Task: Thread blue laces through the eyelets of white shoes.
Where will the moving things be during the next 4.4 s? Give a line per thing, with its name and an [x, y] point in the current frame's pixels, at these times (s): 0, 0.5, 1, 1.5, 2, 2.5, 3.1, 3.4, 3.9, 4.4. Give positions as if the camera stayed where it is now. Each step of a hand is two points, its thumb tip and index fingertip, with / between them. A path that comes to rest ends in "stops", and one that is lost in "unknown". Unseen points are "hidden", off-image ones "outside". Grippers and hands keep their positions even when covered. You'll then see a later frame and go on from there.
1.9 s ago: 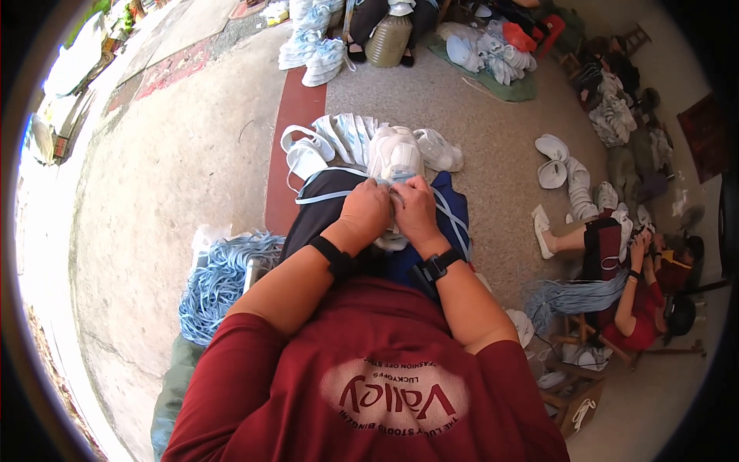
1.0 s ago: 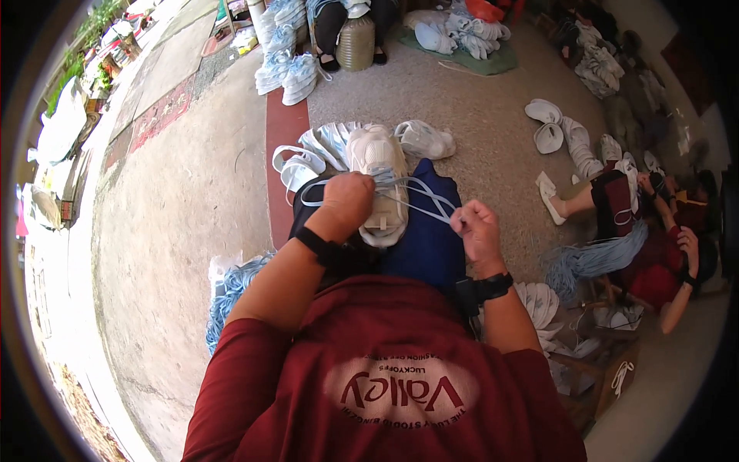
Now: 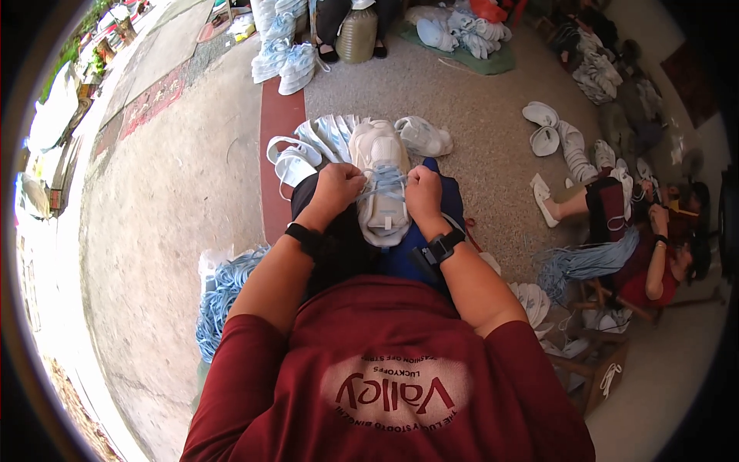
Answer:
left hand: [365, 177]/[360, 182] [363, 182]/[364, 187] [361, 187]/[362, 192] [362, 181]/[364, 187] [361, 176]/[365, 182] [362, 178]/[365, 186] [345, 191]/[340, 181] [329, 197]/[323, 195] [339, 225]/[340, 201] [386, 195]/[384, 191]
right hand: [410, 177]/[408, 178] [411, 176]/[412, 171] [413, 184]/[415, 185] [409, 181]/[414, 187] [418, 180]/[423, 183] [403, 178]/[403, 186] [395, 205]/[406, 198] [395, 207]/[406, 186] [403, 195]/[406, 192] [406, 215]/[410, 208]

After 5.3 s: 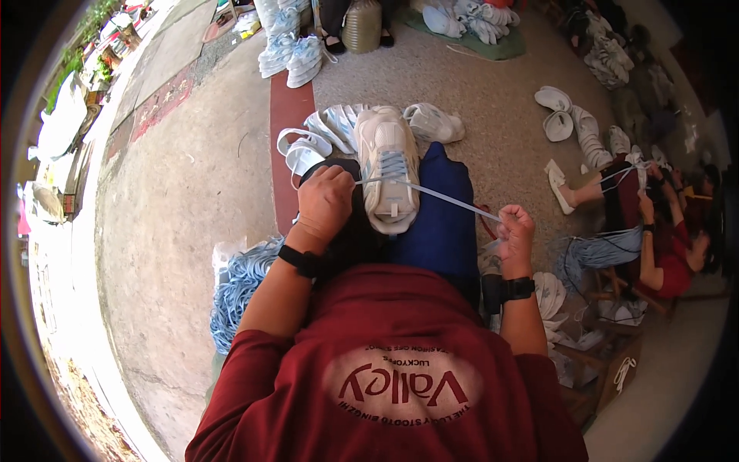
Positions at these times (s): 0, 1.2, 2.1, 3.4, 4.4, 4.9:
left hand: [352, 185]/[348, 188] [350, 176]/[348, 173] [219, 272]/[219, 271] [427, 203]/[428, 201] [165, 171]/[172, 166] [130, 217]/[135, 210]
right hand: [500, 211]/[504, 210] [412, 179]/[415, 174] [535, 261]/[534, 264] [640, 105]/[631, 100] [568, 202]/[565, 200] [565, 206]/[561, 204]

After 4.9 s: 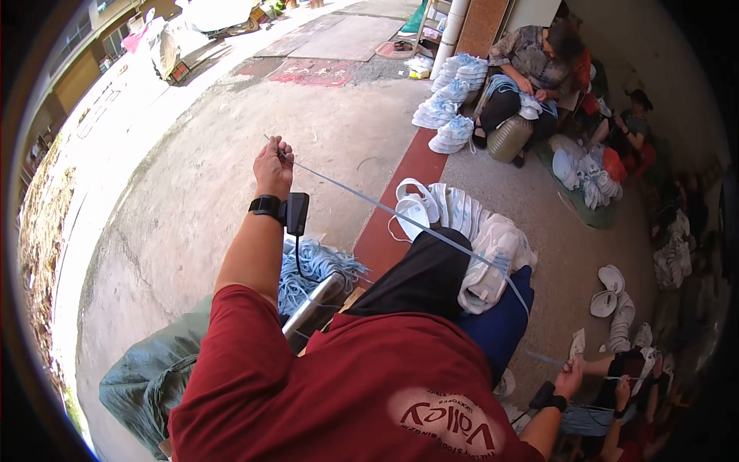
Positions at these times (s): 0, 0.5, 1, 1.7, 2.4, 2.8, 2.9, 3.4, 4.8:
white sneaker: [491, 264] [491, 264] [492, 262] [490, 260] [505, 251] [493, 257] stops
left hand: [273, 136]/[280, 136] [470, 260]/[468, 260] [477, 265]/[473, 262] [478, 267]/[477, 265] [506, 285]/[506, 282] [477, 286]/[484, 273] [477, 283]/[486, 268] [479, 275]/[478, 273] [475, 271]/[478, 266]
right hand: [578, 361]/[576, 358] [534, 308]/[532, 309] [513, 302]/[512, 304] [515, 304]/[513, 304] [510, 288]/[509, 289] [497, 280]/[499, 281] [497, 280]/[500, 283] [494, 281]/[494, 281] [487, 274]/[489, 275]

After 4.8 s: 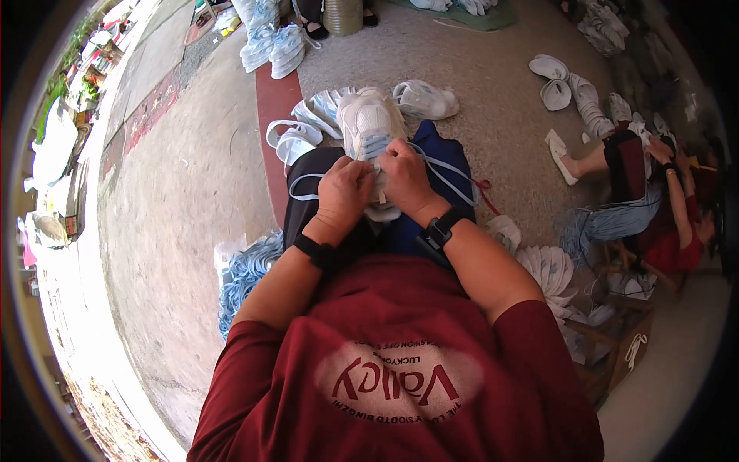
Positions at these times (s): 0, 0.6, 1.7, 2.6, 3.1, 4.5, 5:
left hand: [367, 176]/[366, 168] [372, 165]/[381, 148] [185, 257]/[187, 255] [331, 170]/[327, 171] [323, 170]/[317, 173] [274, 203]/[272, 209] [347, 172]/[341, 178]
right hand: [386, 167]/[387, 167] [393, 168]/[387, 160] [568, 217]/[567, 221] [417, 165]/[424, 166] [428, 151]/[423, 148] [443, 207]/[452, 208] [403, 157]/[413, 160]

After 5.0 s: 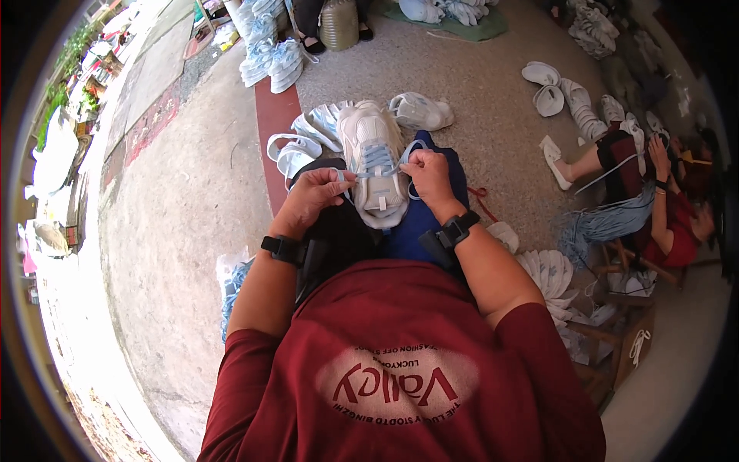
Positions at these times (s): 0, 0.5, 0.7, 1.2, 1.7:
white sneaker: [374, 164] [372, 164] [372, 161] [373, 155] [372, 147]
left hand: [346, 182]/[341, 188] [349, 192]/[344, 199] [378, 201]/[373, 207] [375, 186]/[380, 176] [380, 169]/[381, 167]

